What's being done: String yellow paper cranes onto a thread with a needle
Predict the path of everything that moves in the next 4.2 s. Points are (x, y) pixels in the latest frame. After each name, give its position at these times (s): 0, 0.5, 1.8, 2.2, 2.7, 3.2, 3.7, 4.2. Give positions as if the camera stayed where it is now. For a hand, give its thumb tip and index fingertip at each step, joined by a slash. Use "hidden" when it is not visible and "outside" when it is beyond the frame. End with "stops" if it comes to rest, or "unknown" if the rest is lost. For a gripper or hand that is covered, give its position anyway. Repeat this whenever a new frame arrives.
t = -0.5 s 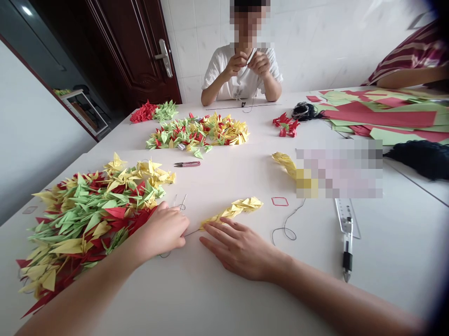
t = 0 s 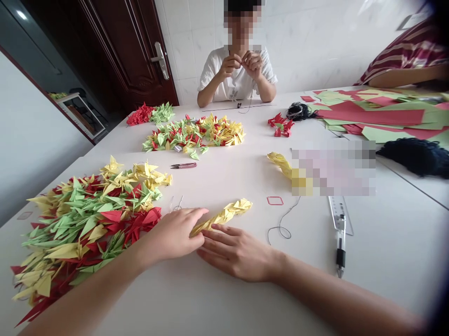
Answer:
threaded strand of yellow paper cranes: (222, 217) (216, 220) (218, 216) (216, 214) (219, 213) (214, 218) stops
left hand: (200, 230)/(208, 211) (209, 233)/(210, 222) (200, 226)/(206, 218) (198, 222)/(204, 215) (204, 226)/(207, 211) (209, 228)/(211, 206) (205, 224)/(208, 215) (205, 224)/(209, 218)
right hand: (213, 258)/(198, 252) (233, 222)/(218, 207) (234, 217)/(225, 207) (230, 215)/(221, 208) (243, 218)/(227, 199) (229, 222)/(215, 210) (224, 227)/(214, 209) (226, 224)/(214, 214)

